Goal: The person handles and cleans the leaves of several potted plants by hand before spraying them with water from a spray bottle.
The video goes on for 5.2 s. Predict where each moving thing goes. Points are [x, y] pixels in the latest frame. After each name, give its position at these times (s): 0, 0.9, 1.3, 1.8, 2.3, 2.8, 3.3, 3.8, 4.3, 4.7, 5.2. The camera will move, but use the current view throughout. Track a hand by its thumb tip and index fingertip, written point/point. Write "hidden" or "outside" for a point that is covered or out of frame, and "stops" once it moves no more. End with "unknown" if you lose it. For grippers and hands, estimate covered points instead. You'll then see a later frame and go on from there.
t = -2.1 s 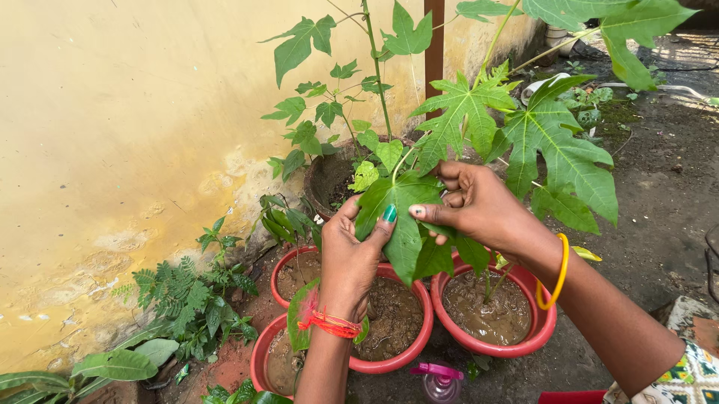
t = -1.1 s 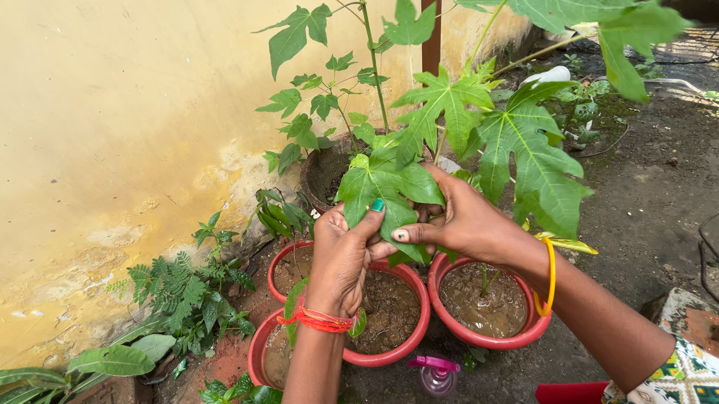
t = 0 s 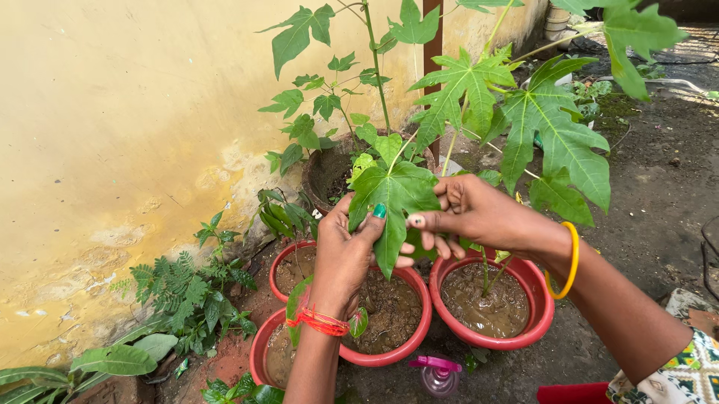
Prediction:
green papaya leaf: [392, 200] [398, 198] [397, 197] [402, 215] [406, 213] [404, 209] [416, 219] stops
left hand: [379, 216]/[386, 191] [407, 255]/[393, 189] [397, 257]/[390, 204] [396, 202]/[389, 171] [384, 198]/[385, 190] [374, 193]/[377, 185] [390, 200]/[394, 190] [413, 203]/[407, 193] [390, 202]/[385, 178] [387, 207]/[379, 178] [410, 205]/[396, 181]
right hand: [415, 222]/[418, 233] [430, 198]/[427, 219] [432, 199]/[420, 213] [429, 227]/[426, 243] [438, 172]/[422, 151] [447, 153]/[447, 172] [419, 178]/[415, 182] [419, 198]/[427, 187] [422, 190]/[415, 188] [416, 197]/[415, 189] [420, 192]/[411, 186]

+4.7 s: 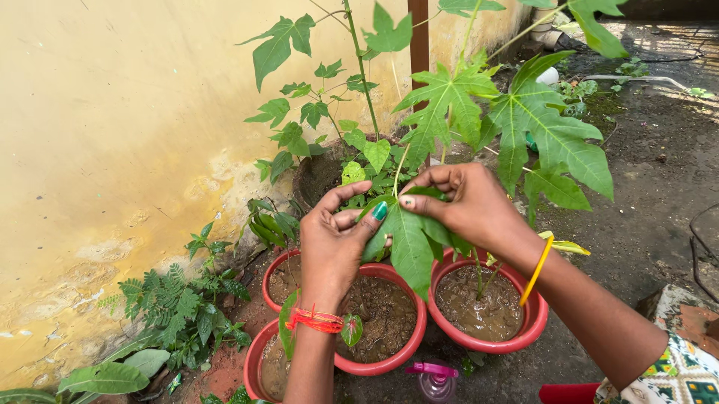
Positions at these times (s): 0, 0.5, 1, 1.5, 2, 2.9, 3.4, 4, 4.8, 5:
green papaya leaf: [408, 233] [407, 233] [401, 226] [387, 221] [371, 210] [408, 209] [400, 201] [408, 202] [346, 186] [295, 178]
left hand: [378, 216]/[369, 187] [401, 213]/[387, 189] [336, 202]/[338, 183] [381, 215]/[385, 207] [362, 207]/[360, 195] [383, 254]/[381, 234] [411, 235]/[417, 213] [398, 266]/[410, 238] [331, 200]/[329, 195] [291, 196]/[292, 193]
right hand: [407, 205]/[406, 197] [411, 200]/[401, 194] [415, 198]/[405, 193] [398, 231]/[399, 196] [413, 257]/[406, 212] [419, 188]/[420, 183] [412, 189]/[412, 182] [420, 183]/[422, 176] [465, 164]/[453, 159] [515, 151]/[525, 130]

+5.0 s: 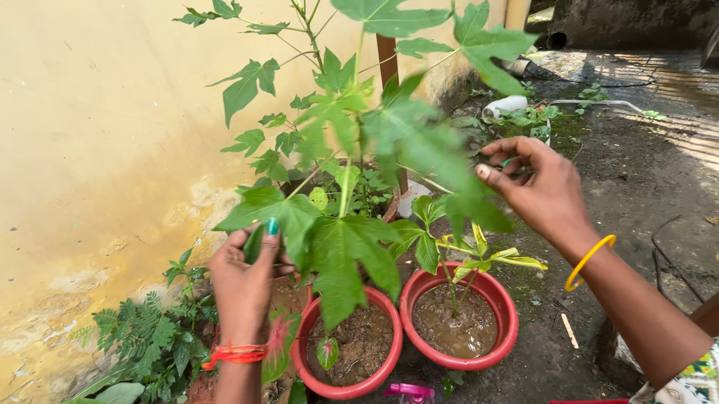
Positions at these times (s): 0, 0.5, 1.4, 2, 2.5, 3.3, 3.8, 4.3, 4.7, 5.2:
green papaya leaf: [275, 215] [274, 174] stops
small green papaya leaf: [474, 208] [441, 234] [426, 257] [427, 248] [421, 249] [425, 255] [423, 257] [414, 256] [424, 242] [427, 241]
left hand: [274, 231]/[276, 227] [287, 239]/[269, 220] [422, 249]/[418, 248] [440, 274]/[425, 250] [435, 271]/[430, 266] [411, 255]/[392, 234] [414, 250]/[414, 247] [400, 247]/[398, 241] [414, 254]/[403, 241] [428, 284]/[413, 252]
right hand: [485, 178]/[493, 157] [454, 219]/[447, 212] [433, 249]/[435, 241] [444, 230]/[441, 229] [439, 234]/[437, 234] [438, 243]/[434, 237] [435, 238]/[434, 253] [445, 266]/[433, 250] [429, 262]/[427, 253] [434, 252]/[431, 254]

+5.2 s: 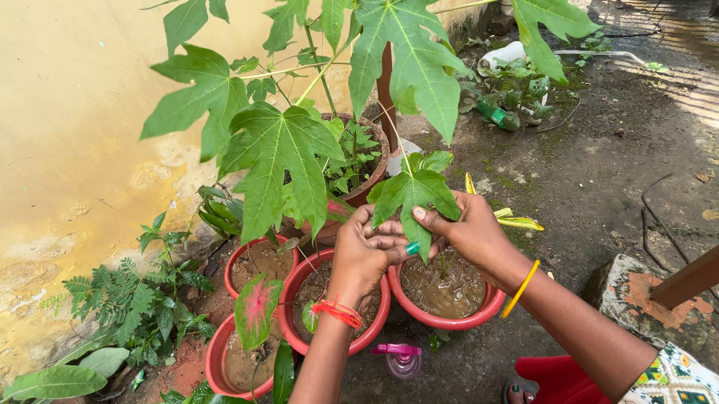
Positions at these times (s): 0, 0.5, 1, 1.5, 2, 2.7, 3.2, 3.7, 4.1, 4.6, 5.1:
small green papaya leaf: [412, 201] [412, 201] [416, 207] [409, 217] [405, 218] [402, 218] [397, 215] [403, 209] [405, 211] [413, 208] [417, 220]
left hand: [406, 246]/[392, 213] [379, 220]/[378, 217] [385, 200]/[378, 191] [395, 203]/[394, 197] [400, 198]/[386, 198] [409, 222]/[387, 193] [415, 239]/[401, 212] [426, 280]/[421, 248] [407, 234]/[386, 208] [379, 242]/[377, 227] [403, 199]/[402, 195]
right hand: [415, 213]/[411, 214] [414, 214]/[411, 216] [410, 220]/[410, 220] [402, 195]/[413, 193] [414, 188]/[408, 203] [408, 190]/[400, 203] [407, 193]/[399, 205] [415, 186]/[409, 199] [412, 190]/[405, 201] [425, 190]/[418, 200] [417, 199]/[420, 193]

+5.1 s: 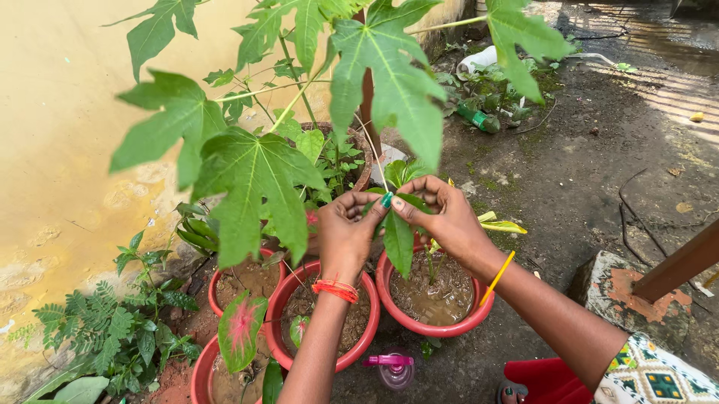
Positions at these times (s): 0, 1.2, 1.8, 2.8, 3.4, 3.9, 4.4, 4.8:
small green papaya leaf: [398, 224] [383, 218] [376, 222] [479, 209] stops
large green papaya leaf: [385, 67] [385, 67] [385, 67] [385, 67] [385, 67] [303, 112] [368, 198] [394, 202]
left hand: [383, 203]/[383, 200] [375, 225]/[365, 191] [351, 258]/[350, 216] [296, 238]/[287, 223] [261, 241]/[242, 229] [254, 260]/[243, 236] [355, 178]/[343, 164] [371, 179]/[367, 162]
right hand: [396, 204]/[399, 197] [413, 201]/[409, 210] [421, 209]/[406, 197] [421, 213]/[410, 200] [478, 73]/[488, 48] [324, 92]/[322, 55] [385, 175]/[371, 151] [388, 177]/[390, 157]

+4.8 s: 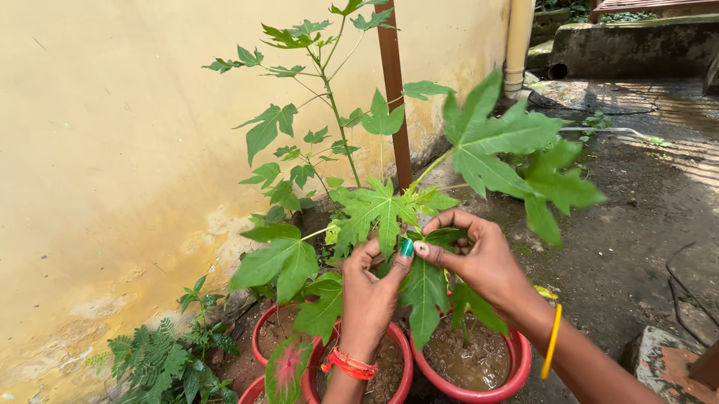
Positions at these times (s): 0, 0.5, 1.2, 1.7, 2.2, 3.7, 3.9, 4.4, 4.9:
large green papaya leaf: [425, 281] [426, 274] [427, 284] [431, 277] [439, 275] [438, 276] [434, 274] [430, 270] [445, 264]
left hand: [407, 255]/[404, 239] [402, 252]/[404, 236] [421, 254]/[409, 237] [411, 247]/[389, 220] [413, 247]/[388, 215] [418, 251]/[376, 220] [412, 250]/[370, 222] [406, 249]/[356, 220] [410, 260]/[378, 230]
right hand: [422, 254]/[424, 236] [436, 236]/[427, 231] [433, 245]/[429, 240] [442, 227]/[430, 237] [442, 233]/[435, 226] [442, 245]/[439, 246] [451, 246]/[448, 248] [468, 261]/[448, 228] [434, 248]/[432, 248]

